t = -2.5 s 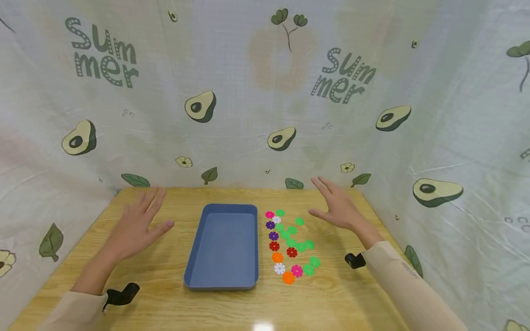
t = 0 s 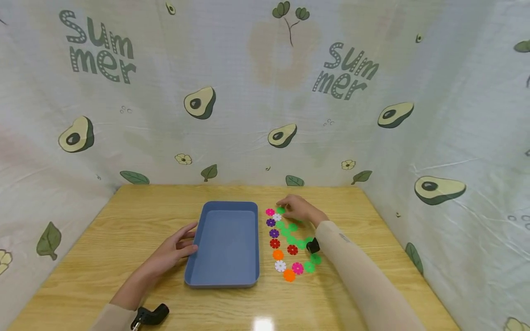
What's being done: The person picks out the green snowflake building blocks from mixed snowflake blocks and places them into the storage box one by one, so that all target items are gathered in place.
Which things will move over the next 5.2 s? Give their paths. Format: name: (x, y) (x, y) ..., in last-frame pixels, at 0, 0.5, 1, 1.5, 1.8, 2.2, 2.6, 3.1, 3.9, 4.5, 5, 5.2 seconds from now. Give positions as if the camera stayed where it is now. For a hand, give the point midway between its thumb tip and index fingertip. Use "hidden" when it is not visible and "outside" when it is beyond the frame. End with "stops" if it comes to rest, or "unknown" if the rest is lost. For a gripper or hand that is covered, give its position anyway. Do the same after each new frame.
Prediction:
green snowflake block: (281, 211) (281, 211) (282, 212) (284, 213) (285, 212) (274, 204) (256, 200) (232, 205) (218, 216) (216, 220) stops
right hand: (281, 212) (281, 214) (282, 214) (284, 216) (285, 215) (274, 207) (255, 203) (230, 209) (216, 220) (213, 222) stops

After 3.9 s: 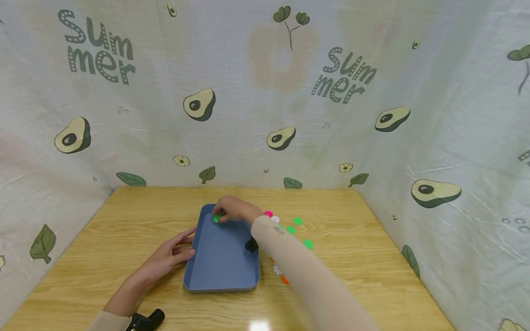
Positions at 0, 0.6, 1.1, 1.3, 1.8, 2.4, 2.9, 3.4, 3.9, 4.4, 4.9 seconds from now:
right hand: (214, 222) (211, 225) (209, 225) (208, 225) (217, 220) (286, 216) (299, 224) stops

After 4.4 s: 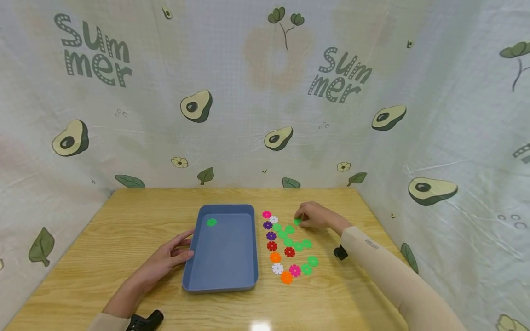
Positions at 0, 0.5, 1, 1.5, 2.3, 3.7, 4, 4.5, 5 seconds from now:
green snowflake block: (297, 222) (298, 221) (283, 218) (250, 213) (217, 221) (210, 233) stops
right hand: (299, 225) (300, 225) (284, 221) (249, 216) (215, 226) (207, 236) (206, 236) (206, 234) (239, 223)

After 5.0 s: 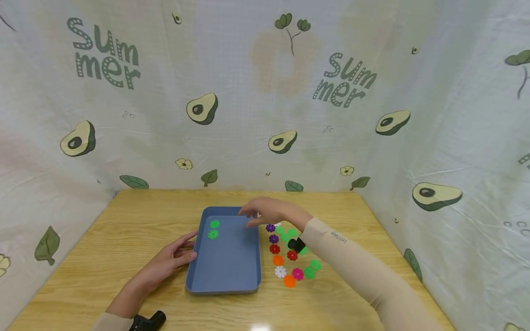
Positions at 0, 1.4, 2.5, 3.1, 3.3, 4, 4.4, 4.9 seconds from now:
green snowflake block: (292, 234) (292, 234) (294, 233) (293, 232) (289, 229) (255, 224) (232, 225) (216, 231)
right hand: (243, 225) (293, 237) (296, 236) (293, 235) (288, 234) (253, 230) (230, 231) (213, 237)

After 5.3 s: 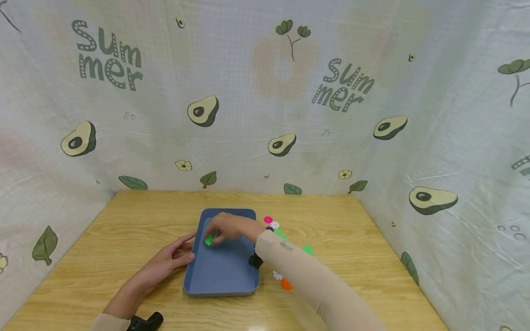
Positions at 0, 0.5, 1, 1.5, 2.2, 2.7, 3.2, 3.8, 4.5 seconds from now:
right hand: (206, 246) (207, 252) (206, 253) (205, 253) (210, 243) (263, 232) (285, 239) (284, 237) (287, 233)

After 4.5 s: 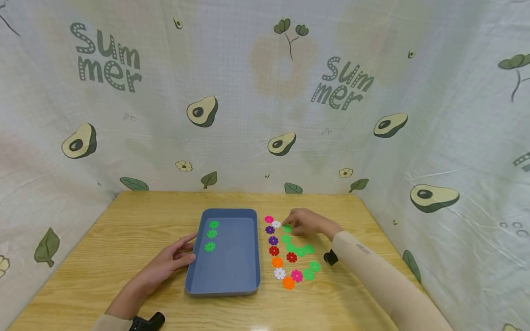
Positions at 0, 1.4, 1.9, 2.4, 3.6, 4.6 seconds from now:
green snowflake block: (287, 229) (268, 227) (241, 244) (219, 250) (205, 261) (207, 261)
right hand: (288, 232) (269, 232) (239, 250) (217, 256) (203, 268) (216, 257)

